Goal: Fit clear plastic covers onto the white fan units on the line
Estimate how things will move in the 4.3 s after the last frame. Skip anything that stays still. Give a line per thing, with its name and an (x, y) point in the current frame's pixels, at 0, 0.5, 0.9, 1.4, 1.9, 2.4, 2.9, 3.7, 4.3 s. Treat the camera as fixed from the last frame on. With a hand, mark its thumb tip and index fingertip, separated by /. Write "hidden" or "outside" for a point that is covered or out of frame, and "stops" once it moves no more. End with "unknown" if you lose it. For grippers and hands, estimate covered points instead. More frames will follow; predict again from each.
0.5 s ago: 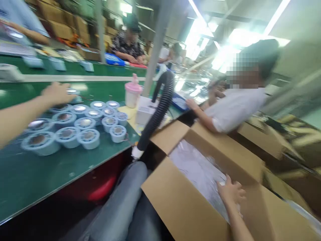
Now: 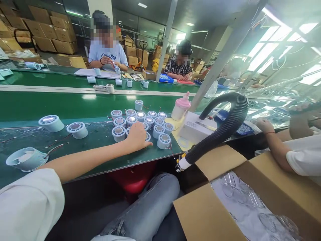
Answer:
pale blue-white fan unit: (145, 138) (145, 189) (149, 201) (156, 203) (158, 202) (158, 210) (157, 212) (175, 179) (165, 183)
clear plastic cover: hidden (176, 221) (166, 207) (165, 206) (163, 203) (163, 213) (162, 215) (178, 183) (171, 188)
left hand: (155, 144)/(145, 139) (150, 172)/(154, 185) (156, 204)/(159, 198) (156, 225)/(166, 193) (157, 218)/(165, 189) (152, 232)/(166, 193) (149, 238)/(165, 194) (175, 179)/(178, 164) (161, 193)/(170, 168)

